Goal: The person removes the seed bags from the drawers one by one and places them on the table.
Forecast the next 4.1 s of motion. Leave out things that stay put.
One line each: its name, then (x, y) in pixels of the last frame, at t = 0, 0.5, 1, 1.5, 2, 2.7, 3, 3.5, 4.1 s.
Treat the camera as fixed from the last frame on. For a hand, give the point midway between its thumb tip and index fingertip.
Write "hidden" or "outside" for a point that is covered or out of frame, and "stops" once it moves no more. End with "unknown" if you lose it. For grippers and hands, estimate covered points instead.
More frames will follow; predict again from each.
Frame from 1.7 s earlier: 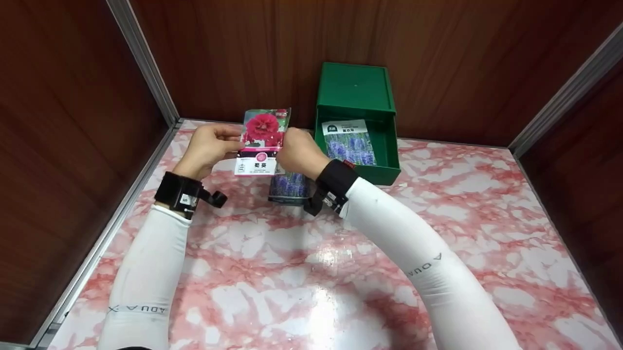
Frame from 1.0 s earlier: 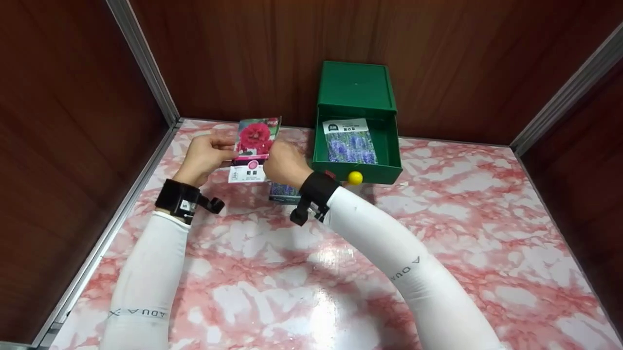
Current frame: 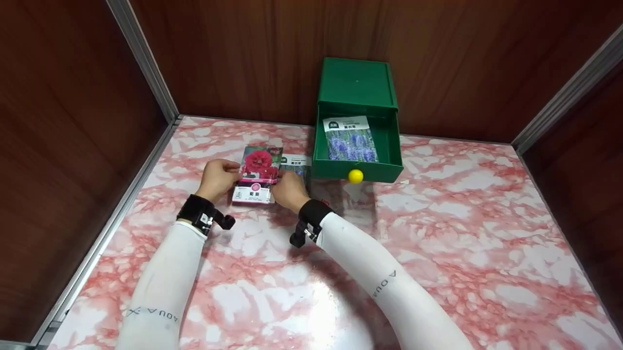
left hand: (246, 168) (242, 167) (235, 165) (234, 163) (237, 165) (235, 167) (235, 158) (239, 141) (261, 122)
right hand: (279, 180) (278, 182) (271, 178) (263, 181) (265, 181) (265, 183) (261, 175) (255, 159) (283, 124)

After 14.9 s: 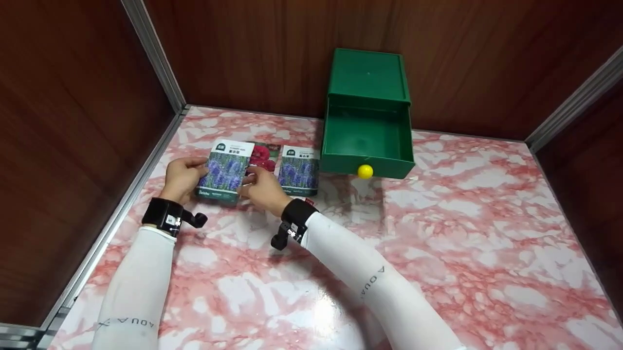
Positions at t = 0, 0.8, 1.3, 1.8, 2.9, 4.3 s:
lavender seed packet: (225, 170) (211, 164) (215, 163) (216, 163) (222, 164) (222, 164)
left hand: (213, 162) (200, 155) (201, 155) (202, 156) (234, 125) (330, 90)
right hand: (247, 176) (249, 181) (250, 184) (254, 185) (328, 193) (372, 176)

